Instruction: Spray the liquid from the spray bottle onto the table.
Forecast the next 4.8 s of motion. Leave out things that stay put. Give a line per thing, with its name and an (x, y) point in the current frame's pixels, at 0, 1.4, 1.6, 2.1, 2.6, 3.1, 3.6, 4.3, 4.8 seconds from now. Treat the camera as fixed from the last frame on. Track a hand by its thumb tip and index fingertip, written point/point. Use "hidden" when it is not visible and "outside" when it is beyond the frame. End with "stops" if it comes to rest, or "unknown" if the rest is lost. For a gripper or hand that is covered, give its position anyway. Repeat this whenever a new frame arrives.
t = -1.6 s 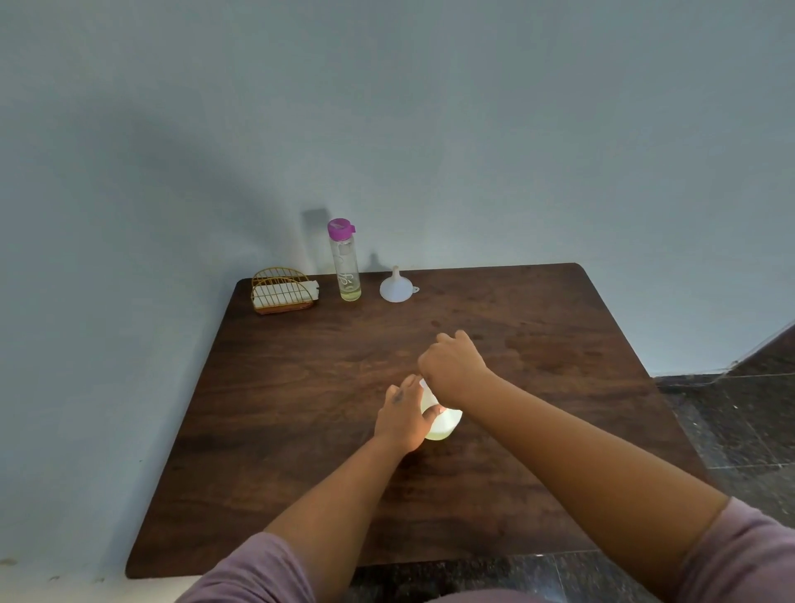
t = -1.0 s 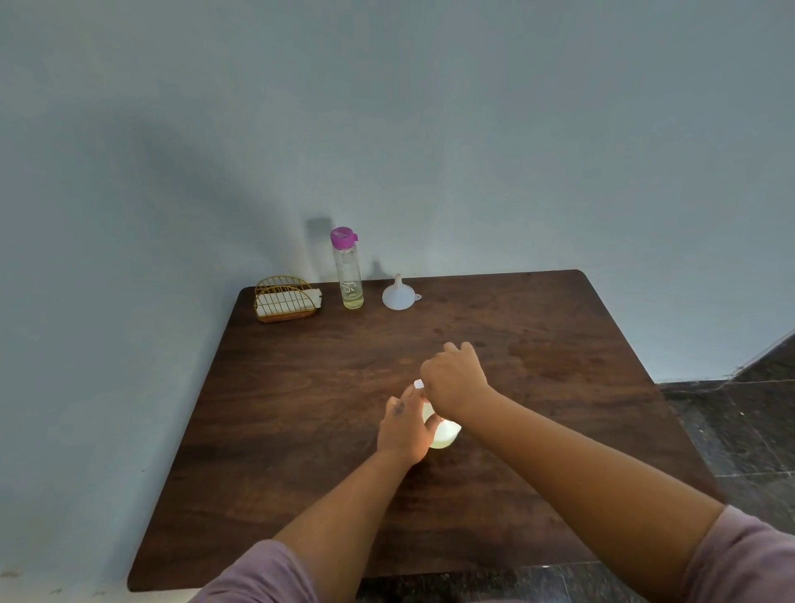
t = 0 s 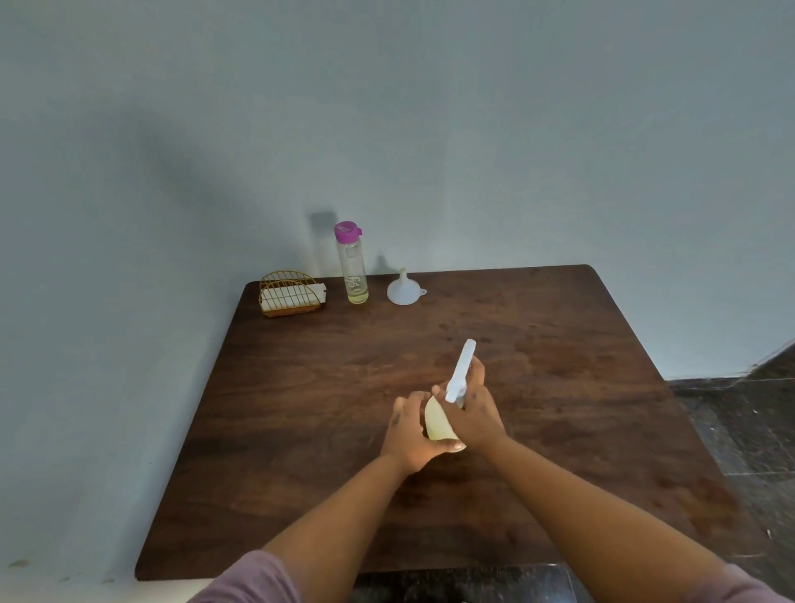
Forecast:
white spray bottle with yellow liquid: (443, 415) (482, 484) (494, 481) (530, 483) (560, 533) (502, 520) (467, 511) (519, 430) (548, 386)
left hand: (460, 445)/(432, 398) (524, 494)/(474, 472) (536, 499)/(486, 474) (555, 500)/(515, 474) (592, 556)/(562, 530) (536, 542)/(506, 507) (488, 540)/(455, 481) (521, 453)/(505, 403) (536, 416)/(526, 381)
right hand: (433, 388)/(469, 355) (415, 422)/(442, 407) (436, 414)/(464, 405) (488, 393)/(523, 405) (484, 460)/(517, 448) (425, 465)/(456, 449) (436, 434)/(458, 411) (520, 407)/(537, 388) (544, 373)/(561, 353)

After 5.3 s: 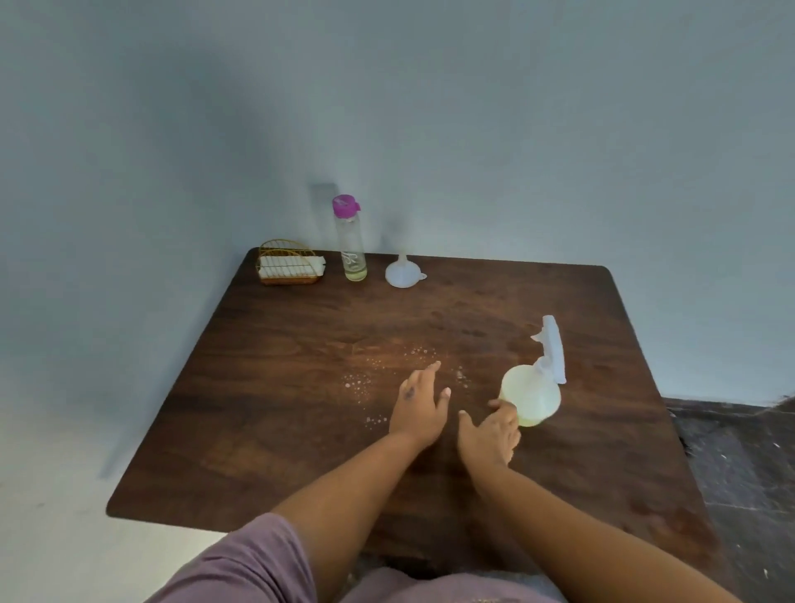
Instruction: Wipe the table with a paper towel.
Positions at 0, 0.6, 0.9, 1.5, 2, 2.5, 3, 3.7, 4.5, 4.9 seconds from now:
white paper towel: hidden hidden hidden hidden hidden (276, 244) (274, 227) (329, 280) (410, 411) (454, 378)
left hand: (445, 386)/(435, 360) (271, 288)/(258, 272) (255, 268)/(244, 251) (264, 274)/(250, 255) (261, 276)/(248, 256) (257, 258)/(247, 243) (273, 231)/(264, 211) (315, 263)/(321, 282) (395, 401)/(392, 396) (343, 390)/(338, 384)
right hand: (465, 413)/(491, 403) (327, 279)/(322, 278) (316, 256)/(313, 255) (313, 249)/(316, 251) (306, 249)/(307, 249) (285, 222)/(283, 228) (279, 197)/(286, 211) (327, 267)/(340, 270) (416, 416)/(418, 414) (444, 384)/(455, 379)

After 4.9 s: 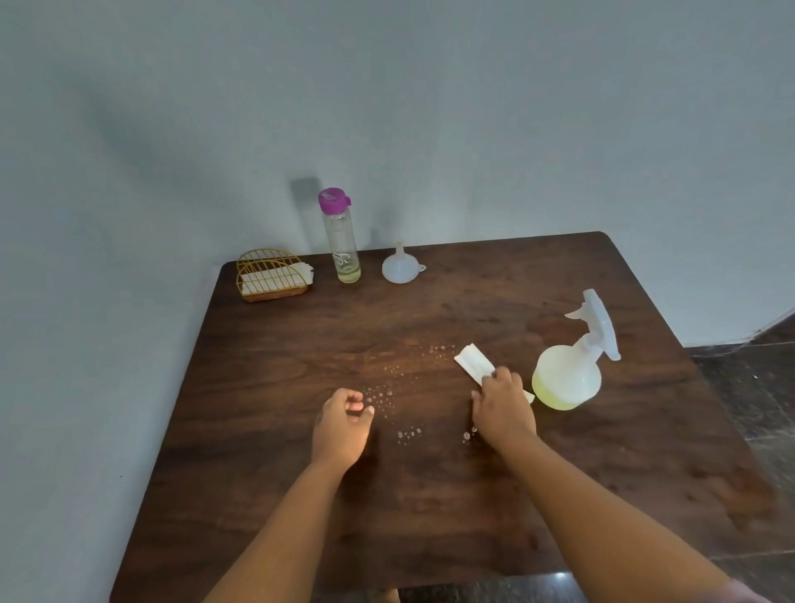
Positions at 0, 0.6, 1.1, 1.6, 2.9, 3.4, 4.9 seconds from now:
white paper towel: (486, 373) (402, 365) (463, 346) (415, 387) (447, 431) (492, 359) (327, 361)
left hand: (368, 407)/(362, 402) (335, 399)/(329, 391) (334, 395)/(328, 389) (335, 394)/(330, 387) (384, 391)/(378, 382) (379, 366)/(375, 356) (340, 424)/(316, 347)
right hand: (477, 381)/(486, 373) (372, 390)/(392, 355) (453, 361)/(458, 331) (420, 406)/(408, 376) (434, 434)/(445, 416) (501, 373)/(497, 353) (332, 382)/(322, 357)

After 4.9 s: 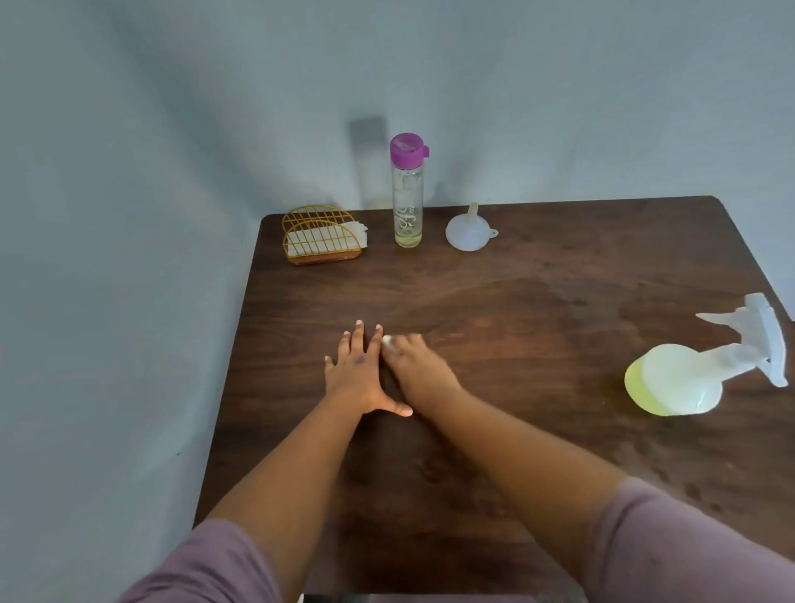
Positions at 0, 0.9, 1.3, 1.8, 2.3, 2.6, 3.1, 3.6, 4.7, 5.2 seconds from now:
white paper towel: (390, 342) (545, 426) (493, 498) (555, 462) (587, 372) (399, 404) (446, 315) (506, 416) (513, 539) (568, 517)
left hand: (407, 413)/(376, 324) (418, 439)/(382, 394) (428, 454)/(390, 409) (430, 455)/(393, 410) (412, 415)/(393, 379) (382, 393)/(377, 352) (357, 374)/(358, 342) (363, 401)/(364, 366) (450, 476)/(441, 435) (479, 483)/(472, 438)
right hand: (397, 367)/(384, 336) (554, 447)/(531, 409) (500, 514)/(479, 474) (554, 474)/(544, 453) (586, 386)/(588, 357) (416, 419)/(391, 396) (464, 317)/(447, 285) (521, 430)/(497, 406) (528, 538)/(491, 499) (575, 518)/(553, 488)

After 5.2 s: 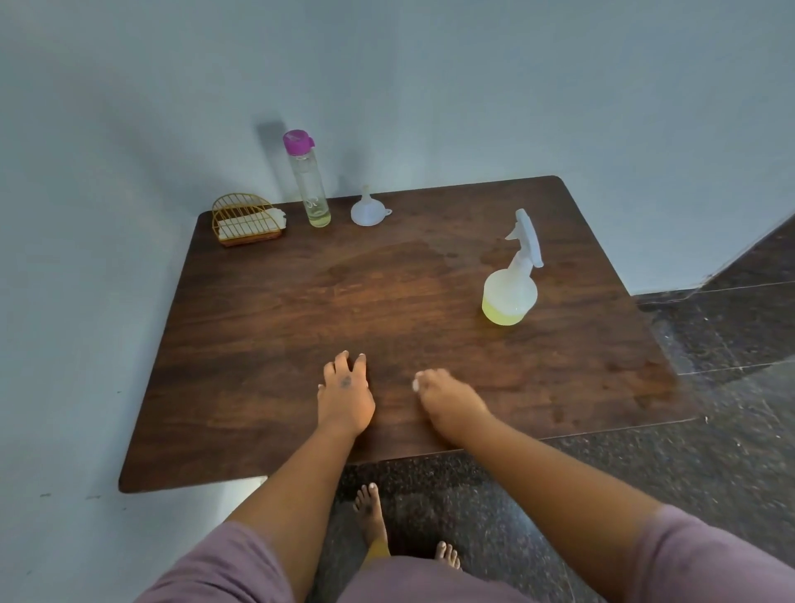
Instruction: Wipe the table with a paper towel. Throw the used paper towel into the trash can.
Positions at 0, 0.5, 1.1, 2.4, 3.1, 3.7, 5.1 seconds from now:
white spray bottle with yellow liquid: (511, 291) (511, 291) (511, 291) (511, 291) (511, 291) (512, 289) (435, 183)
white paper towel: (417, 384) (388, 331) (462, 350) (701, 273) (676, 298) hidden hidden
left hand: (363, 382)/(360, 352) (359, 348)/(358, 319) (429, 319)/(430, 293) (652, 269)/(645, 249) (607, 282)/(600, 267) (508, 310)/(476, 270) (425, 192)/(416, 176)
right hand: (430, 392)/(419, 378) (402, 345)/(389, 328) (468, 361)/(467, 340) (718, 283)/(718, 276) (616, 274)/(606, 268) (521, 318)/(540, 267) (429, 200)/(448, 176)

